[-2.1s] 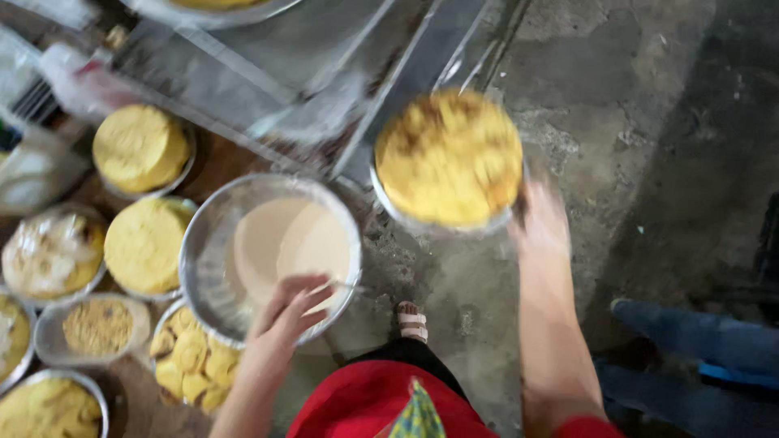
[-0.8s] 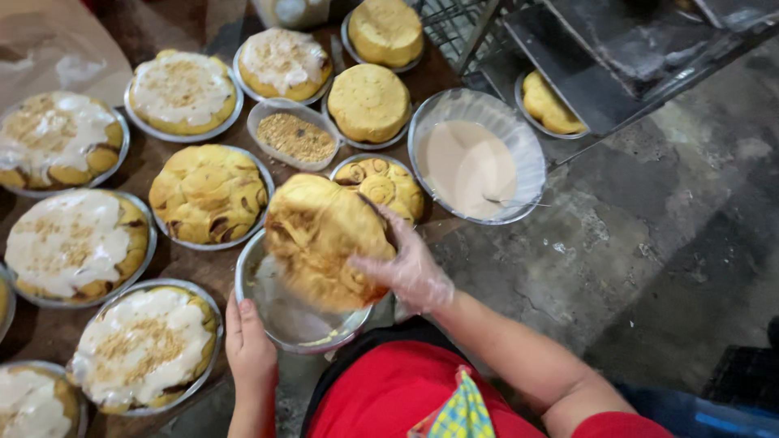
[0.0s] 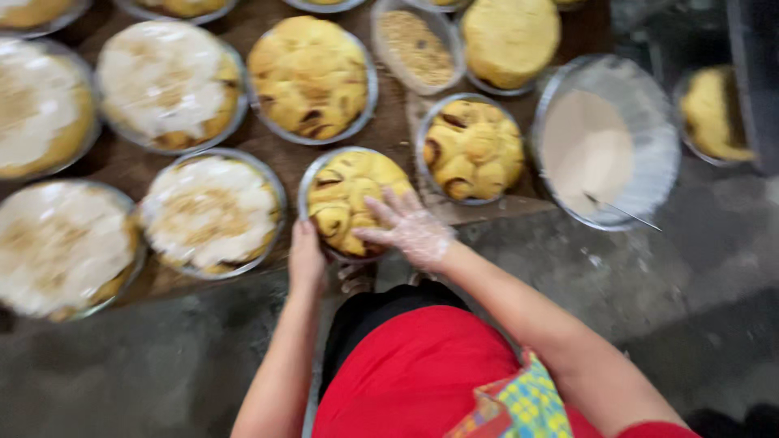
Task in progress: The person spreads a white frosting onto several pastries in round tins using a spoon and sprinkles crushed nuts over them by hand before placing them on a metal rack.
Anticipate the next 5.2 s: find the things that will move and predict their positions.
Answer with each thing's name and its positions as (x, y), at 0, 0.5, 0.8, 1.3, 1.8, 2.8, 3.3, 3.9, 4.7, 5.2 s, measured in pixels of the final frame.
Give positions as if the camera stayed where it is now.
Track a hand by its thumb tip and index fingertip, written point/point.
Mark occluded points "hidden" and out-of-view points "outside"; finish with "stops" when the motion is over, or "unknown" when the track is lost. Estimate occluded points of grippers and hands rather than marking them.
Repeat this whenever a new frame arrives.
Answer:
swirl pastry in a round tin: (472, 150) (472, 150) (472, 150) (472, 150) (472, 150) (457, 179) (474, 173) (471, 182) (461, 180) (464, 183)
metal spoon: (618, 211) (594, 201) (602, 191) (590, 175) (570, 176) (497, 153) (503, 161) (509, 171) (508, 170) (499, 159)
left hand: (308, 222)/(315, 211) (421, 238)/(421, 222) (494, 217)/(491, 206) (540, 176)/(527, 154) (502, 214)/(496, 198) (417, 215)/(418, 215) (415, 172)/(412, 163) (407, 215)/(401, 211) (432, 222)/(431, 215) (437, 226)/(435, 214)
right hand: (399, 243)/(356, 233) (610, 194)/(611, 189) (623, 194)/(624, 195) (601, 179)/(596, 182) (582, 183)/(570, 179) (514, 169)/(502, 154) (528, 178)/(517, 168) (528, 194)/(517, 172) (528, 191)/(513, 176) (517, 176)/(503, 164)

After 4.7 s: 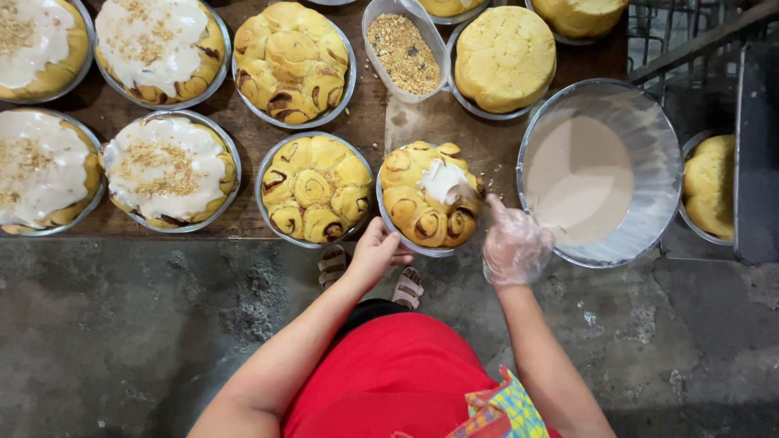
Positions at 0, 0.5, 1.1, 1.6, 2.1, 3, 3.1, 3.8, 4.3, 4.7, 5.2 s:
swirl pastry in a round tin: (428, 196) (430, 199) (430, 200) (441, 198) (440, 181) (434, 190) stops
metal spoon: (472, 195) (465, 182) (469, 195) (464, 211) (539, 207) (472, 188) (457, 186) (482, 226) (535, 219) (477, 201) (477, 202)
left hand: (399, 232)/(401, 224) (402, 237)/(405, 224) (388, 224)/(389, 221) (398, 220)/(400, 216) (382, 201)/(376, 180) (424, 231)/(424, 222) (424, 231)/(425, 222) (408, 214)/(409, 203) (403, 239)/(399, 231) (419, 231)/(420, 209) (420, 229)/(421, 210)
right hand: (492, 222)/(481, 203) (485, 204)/(474, 189) (496, 223)/(484, 201) (487, 231)/(471, 208) (557, 219)/(549, 209) (491, 203)/(474, 191) (488, 203)/(471, 190) (519, 243)/(511, 230) (546, 238)/(536, 224) (498, 223)/(484, 205) (500, 229)/(482, 206)

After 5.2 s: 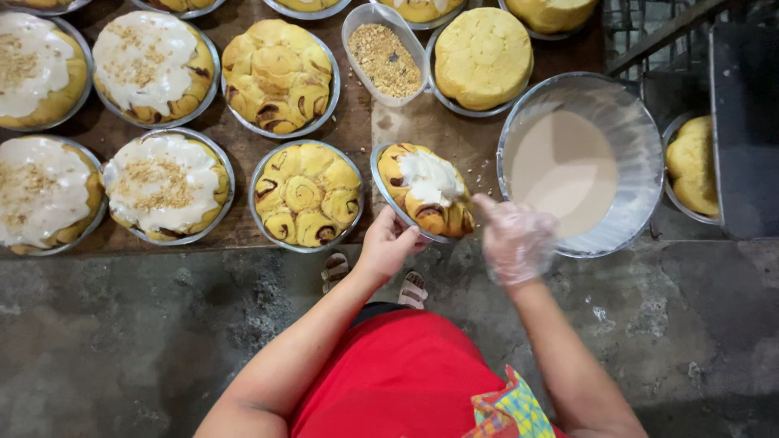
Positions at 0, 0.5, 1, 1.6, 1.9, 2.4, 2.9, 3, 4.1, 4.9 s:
swirl pastry in a round tin: (424, 191) (429, 182) (433, 178) (418, 174) (417, 166) (430, 168) (433, 173) (432, 169) (418, 180) (422, 185)
metal spoon: (466, 198) (548, 220) (480, 195) (426, 198) (431, 201) (479, 184) (542, 197) (529, 216) (435, 201) (457, 215)
left hand: (415, 229)/(415, 211) (387, 209)/(384, 199) (411, 220)/(408, 206) (399, 202)/(400, 183) (394, 195)/(393, 183) (400, 192)/(401, 177) (385, 171)/(384, 160) (379, 179)/(378, 164) (400, 221)/(401, 201) (386, 197)/(385, 197)
right hand: (491, 222)/(471, 201) (567, 227)/(556, 220) (505, 220)/(491, 203) (460, 215)/(442, 198) (455, 224)/(445, 207) (490, 210)/(477, 194) (558, 215)/(550, 206) (545, 223)/(535, 213) (462, 218)/(446, 204) (482, 240)/(464, 219)

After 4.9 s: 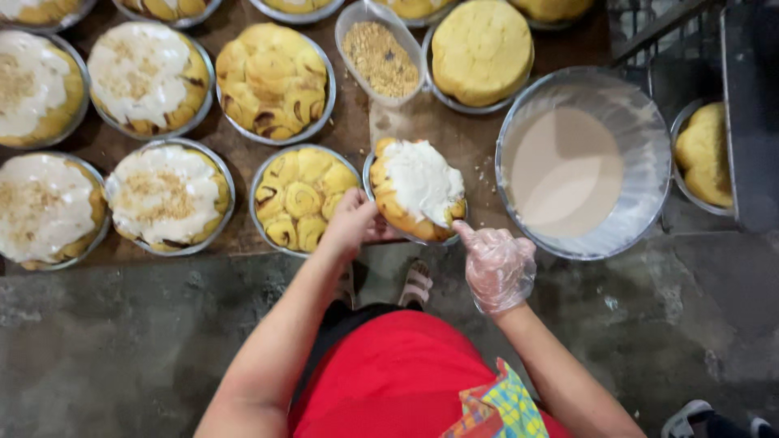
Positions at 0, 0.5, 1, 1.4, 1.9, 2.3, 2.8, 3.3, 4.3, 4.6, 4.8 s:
swirl pastry in a round tin: (416, 190) (424, 182) (427, 185) (414, 188) (417, 187) (417, 195) (433, 219) (424, 199) (419, 209) (424, 211) (426, 210)
metal spoon: (452, 221) (525, 220) (459, 207) (435, 191) (462, 198) (459, 206) (448, 229) (514, 218) (431, 169) (434, 177) (420, 200)
left hand: (380, 205)/(379, 205) (381, 222)/(373, 196) (406, 227)/(405, 219) (413, 226)/(412, 212) (411, 222)/(412, 213) (405, 223)/(406, 213) (397, 200)/(397, 202) (371, 185)/(375, 177) (393, 249)/(388, 241) stops
right hand: (478, 245)/(458, 225) (540, 230)/(536, 222) (477, 223)/(464, 209) (461, 201)/(452, 195) (486, 222)/(471, 203) (482, 233)/(462, 210) (486, 258)/(463, 226) (540, 232)/(528, 222) (453, 183)/(449, 179) (452, 195)/(447, 183) (446, 214)/(439, 202)

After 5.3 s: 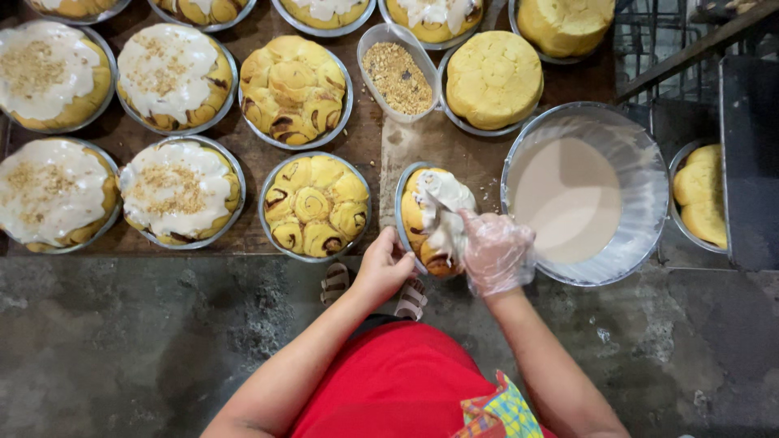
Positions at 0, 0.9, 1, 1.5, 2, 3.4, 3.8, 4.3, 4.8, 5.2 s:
swirl pastry in a round tin: (436, 219) (439, 213) (441, 213) (435, 212) (430, 208) (428, 201) (432, 201) (432, 205) stops
metal spoon: (444, 206) (448, 217) (454, 230) (455, 220) (471, 236) (497, 229) (435, 218) (447, 214) (461, 235) (466, 238)
left hand: (414, 252)/(408, 245) (417, 238)/(413, 226) (417, 236)/(413, 226) (408, 226)/(401, 219) (399, 213)/(393, 206) (376, 239)/(375, 237) (404, 239)/(402, 227) (414, 244)/(407, 235) (407, 237)/(401, 228) (402, 229)/(398, 218)
right hand: (466, 223)/(460, 214) (485, 230)/(459, 216) (487, 244)/(463, 226) (487, 238)/(468, 226) (500, 247)/(476, 231) (515, 248)/(507, 235) (462, 236)/(453, 225) (481, 235)/(460, 220) (484, 253)/(466, 240) (499, 258)/(478, 239)

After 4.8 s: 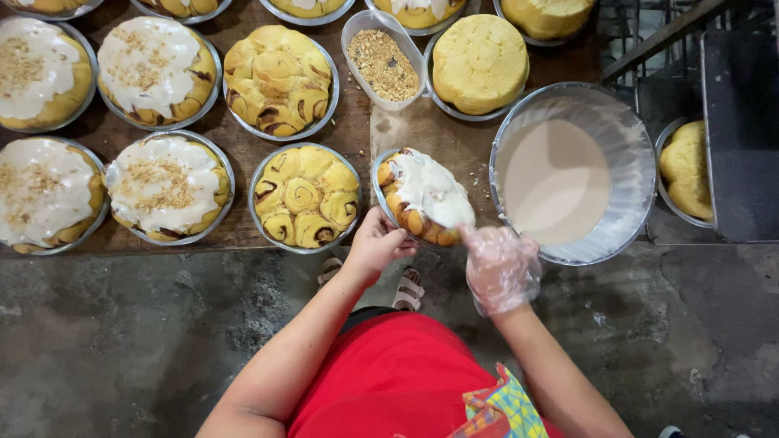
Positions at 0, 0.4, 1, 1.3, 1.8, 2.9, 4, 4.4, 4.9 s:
swirl pastry in a round tin: (424, 197) (422, 199) (423, 198) (420, 196) (420, 203) (418, 207) (400, 227) (325, 213) (267, 185)
metal spoon: (455, 225) (460, 228) (442, 200) (449, 209) (470, 246) (550, 216) (559, 232) hidden hidden
left hand: (403, 230)/(397, 221) (397, 221)/(392, 210) (395, 196)/(402, 182) (391, 188)/(391, 181) (380, 210)/(376, 205) (397, 252)/(399, 239) (363, 276)/(370, 253) (287, 275)/(290, 250) (223, 250)/(227, 222)
right hand: (478, 242)/(460, 230) (494, 247)/(472, 228) (492, 209)/(462, 195) (490, 222)/(462, 207) (500, 255)/(479, 242) (563, 242)/(559, 227) (578, 239)/(581, 243) (463, 133)/(462, 126) (385, 123)/(392, 121)

